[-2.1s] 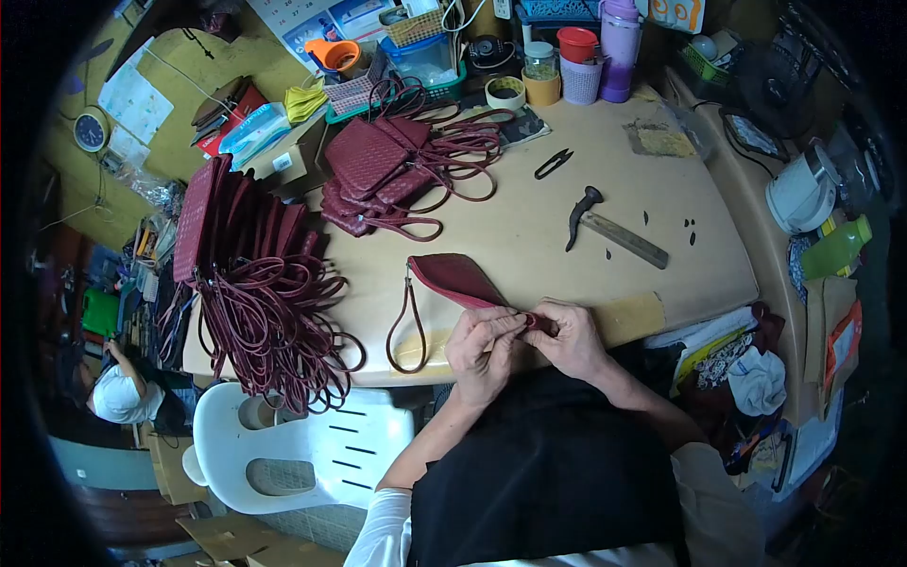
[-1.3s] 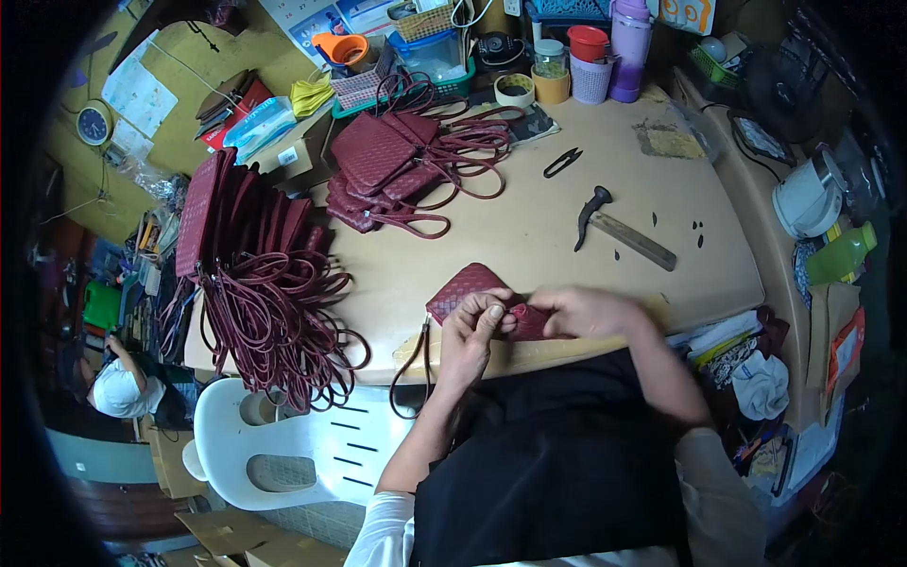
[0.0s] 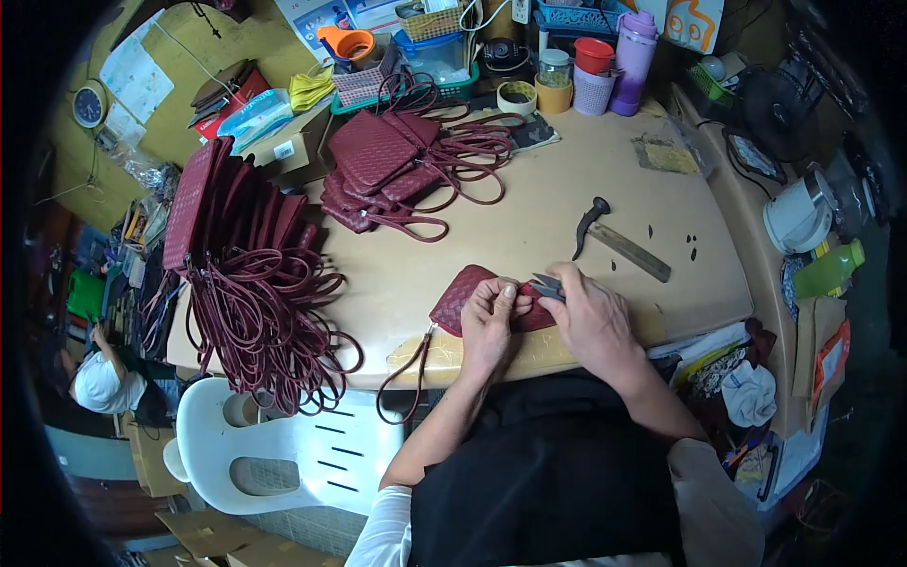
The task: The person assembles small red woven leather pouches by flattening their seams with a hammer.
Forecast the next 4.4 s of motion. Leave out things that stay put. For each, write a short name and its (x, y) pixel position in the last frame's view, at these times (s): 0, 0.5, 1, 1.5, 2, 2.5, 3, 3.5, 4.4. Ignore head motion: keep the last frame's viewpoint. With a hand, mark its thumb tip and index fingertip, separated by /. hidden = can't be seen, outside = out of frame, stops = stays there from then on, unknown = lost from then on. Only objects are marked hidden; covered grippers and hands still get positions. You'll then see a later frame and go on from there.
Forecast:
red woven leather pouch with wrist strap: (499, 301) (492, 302) (515, 308) (533, 334) (526, 340) (523, 323) (500, 328) (535, 270) (515, 344)
black thread snips: (550, 288) (534, 294) (539, 229) (548, 236) stops
left hand: (511, 286)/(518, 288) (519, 293)/(523, 296) (535, 385)/(531, 378) (448, 332)/(441, 328) (442, 344)/(437, 358) (449, 344)/(444, 347) (454, 354)/(450, 340) (541, 379)/(497, 303) (495, 354)/(479, 330)
right hand: (551, 302)/(554, 279) (547, 305)/(554, 298) (524, 248)/(527, 212) (575, 314)/(584, 288) (584, 303)/(593, 279) (584, 293)/(591, 275) (521, 328)/(522, 303) (525, 313)/(538, 271) (547, 347)/(557, 329)

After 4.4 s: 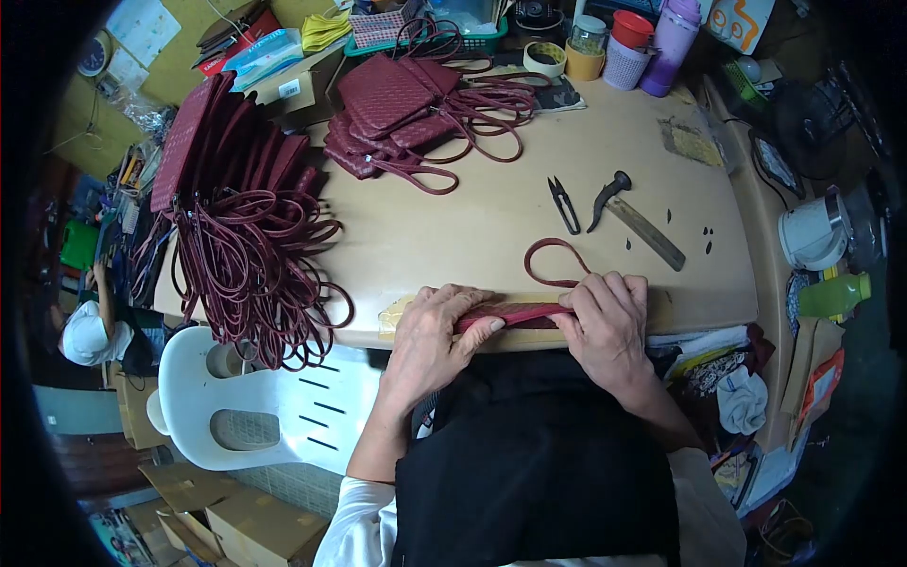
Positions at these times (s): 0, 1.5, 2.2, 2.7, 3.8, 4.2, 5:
red woven leather pouch with wrist strap: (522, 315) (519, 295) (521, 292) (521, 290) (513, 293) (517, 287) (119, 155)
left hand: (500, 324)/(484, 295) (499, 339)/(486, 304) (499, 322)/(484, 313) (492, 311)/(485, 306) (479, 348)/(480, 307) (465, 324)/(450, 283) (81, 223)/(62, 211)
right hand: (555, 322)/(569, 304) (543, 333)/(554, 310) (562, 325)/(564, 309) (556, 309)/(559, 311) (556, 311)/(560, 307) (587, 315)/(583, 293) (529, 349)/(525, 338)

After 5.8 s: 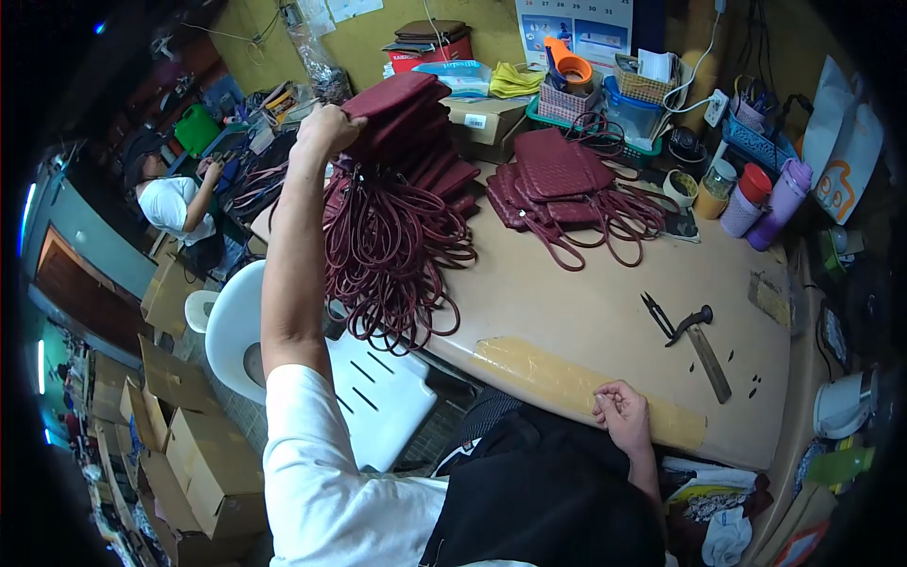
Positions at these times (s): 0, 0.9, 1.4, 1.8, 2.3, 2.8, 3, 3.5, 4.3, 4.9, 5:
red woven leather pouch with wrist strap: (388, 99) (374, 114) stops
red woven leather pouch with wrist strap: (558, 163) (558, 163) (556, 163) (567, 206) (588, 333) (589, 335) (598, 352) (602, 368) (595, 380) (607, 385) (616, 380)
left hand: (368, 126)/(349, 125) (535, 218)/(532, 176) (562, 198)/(556, 181) (604, 252)/(587, 244) (593, 309)/(592, 277) (559, 287)/(549, 272) (566, 312)/(568, 304) (535, 375)/(541, 360) (553, 333)/(549, 330) (588, 367)/(586, 342) (573, 368)/(571, 341)
right hand: (600, 395)/(596, 396) (701, 366)/(704, 352) (703, 354)/(704, 339) (704, 354)/(705, 340) (623, 363)/(640, 332) (632, 346)/(648, 319) (665, 343)/(671, 323) (660, 443)/(664, 441) (640, 392)/(656, 391) (616, 361)/(622, 354) (640, 352)/(643, 350)

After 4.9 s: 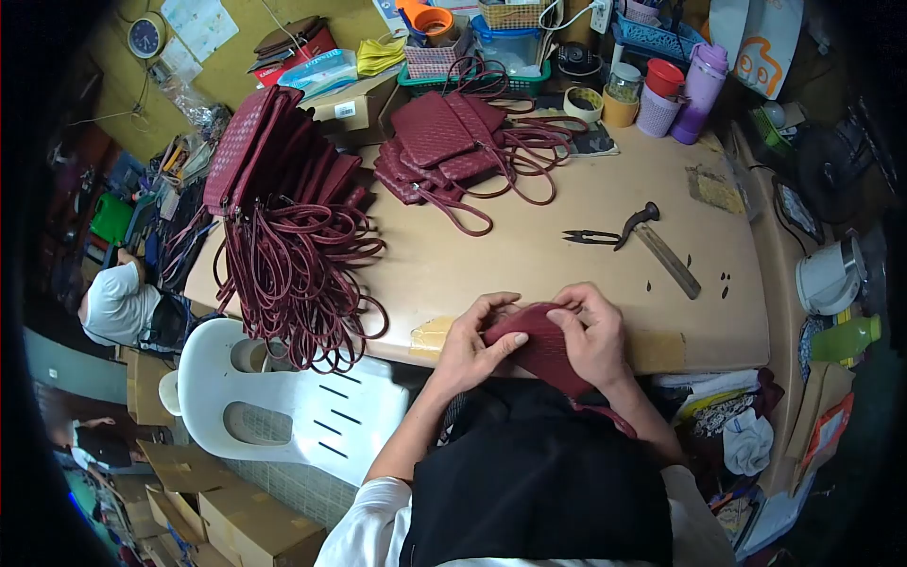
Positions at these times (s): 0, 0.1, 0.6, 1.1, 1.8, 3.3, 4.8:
red woven leather pouch with wrist strap: (544, 346) (556, 334) (562, 291) (512, 303) (501, 315) (560, 281) (543, 301)
left hand: (523, 328)/(513, 301) (512, 331)/(501, 302) (554, 383)/(551, 345) (532, 375)/(527, 368) (553, 369)/(537, 377) (534, 342)/(529, 283) (539, 359)/(539, 345)
right hand: (550, 313)/(556, 304) (575, 295)/(579, 291) (592, 261)/(607, 234) (547, 359)/(534, 329) (550, 355)/(552, 312) (528, 350)/(541, 341) (559, 324)/(569, 315)

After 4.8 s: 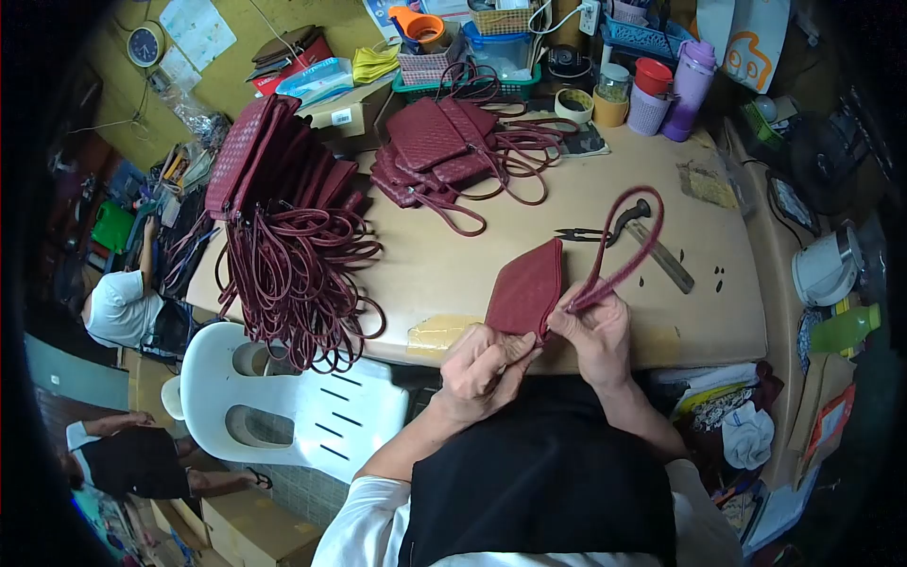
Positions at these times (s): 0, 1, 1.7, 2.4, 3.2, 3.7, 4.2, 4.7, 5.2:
red woven leather pouch with wrist strap: (529, 292) (555, 323) (579, 333) (587, 341) (581, 354) (568, 348) (574, 350) (568, 353) (579, 331)
left hand: (529, 352)/(528, 337) (553, 350)/(582, 303) (582, 393)/(574, 384) (591, 401)/(577, 393) (544, 305)/(544, 309) (535, 300)/(541, 303) (553, 343)/(561, 295) (560, 322)/(544, 321) (563, 317)/(531, 258)
right hand: (548, 316)/(558, 307) (558, 316)/(561, 267) (567, 305)/(569, 282) (563, 307)/(557, 292) (562, 307)/(560, 290) (552, 302)/(553, 282) (534, 304)/(533, 274) (519, 343)/(510, 314) (575, 293)/(578, 276)

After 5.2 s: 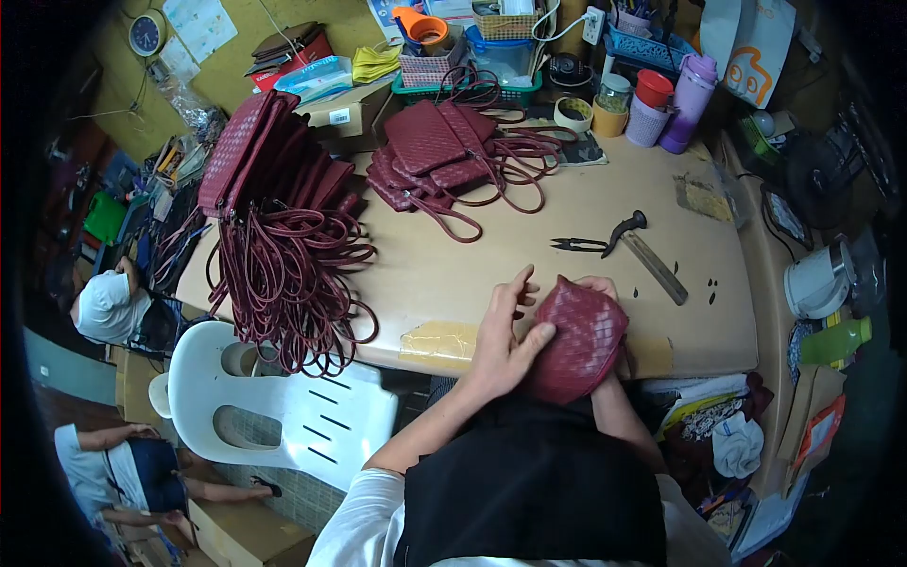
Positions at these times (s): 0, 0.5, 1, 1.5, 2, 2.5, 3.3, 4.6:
red woven leather pouch with wrist strap: (575, 342) (571, 338) (557, 332) (582, 356) (572, 353) (566, 351) (538, 357) (530, 351)
left hand: (560, 328)/(529, 268) (589, 378)/(556, 281) (570, 376)/(595, 317) (548, 328)/(552, 291) (548, 315)/(546, 308) (534, 299)/(541, 312) (522, 304)/(531, 326) (506, 301)/(504, 320)
right hand: (572, 304)/(575, 286) (563, 300)/(551, 291) (547, 303)/(546, 292) (552, 305)/(554, 295) (536, 313)/(535, 289) (554, 311)/(554, 296) (524, 319)/(527, 305) (527, 323)/(538, 319)

